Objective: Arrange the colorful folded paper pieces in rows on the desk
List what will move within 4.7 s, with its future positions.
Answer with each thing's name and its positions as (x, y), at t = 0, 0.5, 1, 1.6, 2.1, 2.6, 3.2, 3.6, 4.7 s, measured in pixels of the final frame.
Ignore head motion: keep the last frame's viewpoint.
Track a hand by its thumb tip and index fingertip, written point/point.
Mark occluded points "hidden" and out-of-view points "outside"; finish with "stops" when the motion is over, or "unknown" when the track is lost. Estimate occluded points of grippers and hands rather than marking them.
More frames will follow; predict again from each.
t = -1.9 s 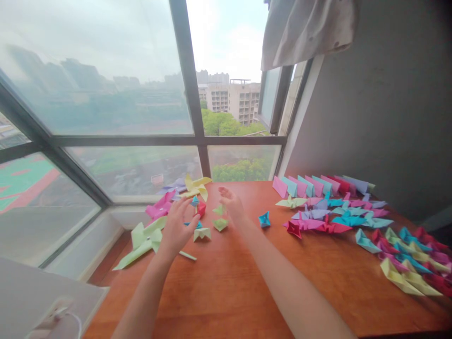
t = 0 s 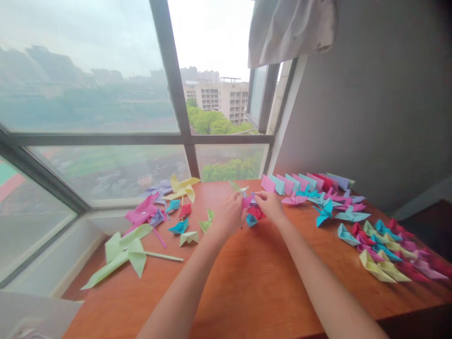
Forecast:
small blue paper boat: (251, 220) (251, 220) (251, 220) (251, 220) (251, 220) (251, 220) (251, 220) (250, 215) (232, 208)
red paper boat: (254, 212) (205, 253) stops
magenta paper crane: (246, 202) (175, 211) (171, 242) stops
bright blue paper crane: (325, 213) (325, 213) (325, 213) (325, 213) (328, 220) (289, 228) (214, 220) stops
bunch of colorful paper boats: (379, 260) (379, 260) (379, 260) (379, 260) (379, 260) (379, 260) (379, 260) (379, 260) (374, 252)
left hand: (246, 209)/(247, 199) (183, 209)/(178, 202) (240, 216)/(239, 205) (302, 211)/(306, 197) (295, 211)/(302, 205) (230, 195)/(230, 183) (195, 210)/(193, 201) (205, 234)/(204, 222) (297, 272)/(299, 248)
right hand: (256, 197)/(251, 196) (215, 190)/(211, 186) (310, 197)/(310, 190) (311, 191)/(318, 187) (320, 196)/(316, 199) (281, 196)/(277, 198) (227, 191)/(226, 187) (254, 218)/(251, 210) (374, 240)/(371, 234)

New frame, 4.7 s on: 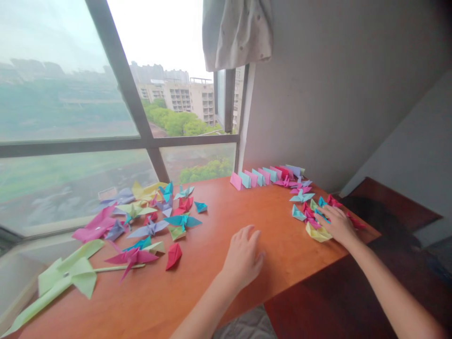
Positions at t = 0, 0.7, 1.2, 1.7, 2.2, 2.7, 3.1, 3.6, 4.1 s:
bunch of colorful paper boats: (317, 224) (277, 241) (273, 235) (246, 228) (151, 233) (145, 234) stops
red paper boat: hidden (291, 241) (288, 247) (255, 246) (155, 242) (178, 239) (178, 239) (186, 245) hidden
red and light blue paper boats: hidden hidden hidden (257, 213) (240, 217) (240, 217) (228, 218) (175, 215) (116, 228)
left hand: (259, 254)/(260, 233) (282, 282)/(268, 232) (276, 251)/(268, 222) (244, 235)/(245, 220) (137, 218)/(127, 208) (159, 241)/(160, 231) (182, 261)/(190, 250) (182, 267)/(193, 258) (180, 266)/(190, 261)
right hand: (318, 215)/(316, 211) (291, 216)/(289, 209) (271, 222)/(267, 218) (256, 218)/(255, 213) (174, 195)/(174, 188) (245, 207)/(248, 199) (239, 218)/(238, 213) (203, 214)/(199, 212) (124, 229)/(121, 208)

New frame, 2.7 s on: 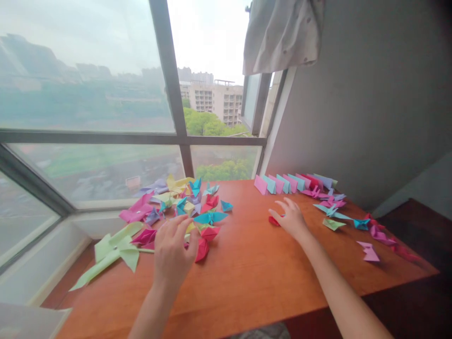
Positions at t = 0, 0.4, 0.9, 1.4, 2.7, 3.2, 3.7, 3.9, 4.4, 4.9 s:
light blue paper crane: (332, 212) (332, 212) (332, 212) (332, 212) (332, 212) (332, 212) (332, 212) (332, 212) (289, 210) (272, 209)
red paper boat: (210, 233) (210, 233) (216, 239) hidden (216, 243) stops
red and light blue paper boats: (274, 221) (263, 220) (225, 210) (166, 213) hidden hidden hidden hidden hidden hidden
bunch of magenta and red paper boats: (384, 236) (384, 236) (384, 236) (384, 236) (360, 227) (320, 228) (320, 228) (320, 228) (311, 228) (295, 240)
pink and purple paper cranes: (326, 198) (326, 198) (326, 198) (326, 198) (326, 198) (326, 198) (327, 198) (324, 199) (299, 207) (272, 205)
left hand: (194, 231)/(195, 222) (213, 254)/(220, 245) (212, 260)/(222, 253) (210, 258)/(219, 255) (284, 263)/(296, 250) (295, 261)/(299, 240) (300, 242)/(292, 216) (299, 234)/(291, 212) (291, 222)/(282, 201) (270, 212)/(269, 200)
right hand: (271, 211)/(274, 204) (264, 221)/(262, 217) (232, 212)/(228, 209) (164, 214)/(163, 196) (357, 225)/(352, 217) (331, 215)/(329, 209) (337, 190)/(340, 188) (331, 192)/(328, 192) (303, 207)/(298, 204) (277, 207)/(273, 204)

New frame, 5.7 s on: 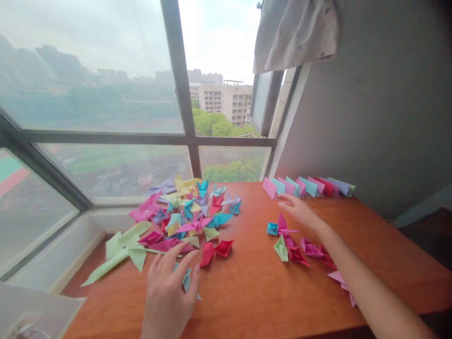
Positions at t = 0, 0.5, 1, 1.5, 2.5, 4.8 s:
green paper boat: (281, 249) (281, 249) (278, 247) (228, 246) (229, 251) (229, 251)
pink paper boat: (343, 284) (343, 284) (304, 280) (266, 273) (243, 247) (249, 255)
bunch of magenta and red paper boats: (305, 250) (305, 250) (291, 238) (236, 230) (241, 228) (241, 228)
left hand: (195, 265)/(200, 252) (287, 279)/(281, 235) (280, 252)/(283, 230) (227, 246)/(229, 231) (202, 232)/(201, 218) unknown
right hand: (280, 204)/(277, 197) (354, 273)/(342, 249) (295, 245)/(294, 227) (246, 215)/(246, 202) (259, 259)/(252, 241) (300, 191)/(298, 192)

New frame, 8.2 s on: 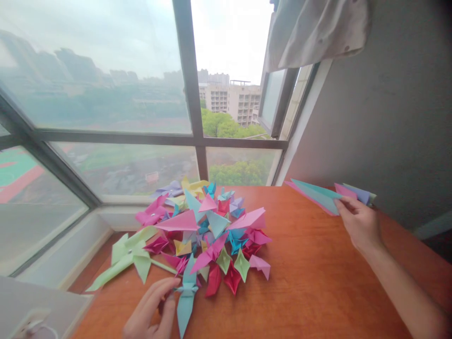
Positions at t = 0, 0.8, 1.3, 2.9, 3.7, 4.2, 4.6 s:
light blue and red paper airplanes: (319, 197) (262, 208) (234, 195) (228, 195) stops
pink, purple and green paper airplanes: (357, 195) (357, 195) (357, 195) (352, 192) (327, 185) (203, 216) (179, 240)
right hand: (335, 201)/(333, 197) (275, 204)/(268, 205) (236, 191)/(236, 195) (352, 193)/(363, 195) (339, 188)/(337, 188) (216, 237)/(213, 242) (235, 250)/(225, 258)

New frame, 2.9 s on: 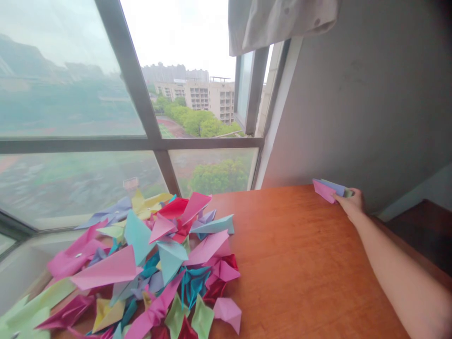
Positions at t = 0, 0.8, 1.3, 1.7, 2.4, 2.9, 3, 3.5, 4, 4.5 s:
pink paper boat: (228, 313) (228, 313) (228, 313) (225, 312) (217, 311) (219, 318) stops
pink, purple and green paper airplanes: (331, 191) (306, 190) (116, 281) (91, 316) stops
right hand: (331, 193)/(342, 193) (319, 193)/(317, 192) outside (177, 327)/outside (233, 323)/(225, 312) outside outside outside outside outside

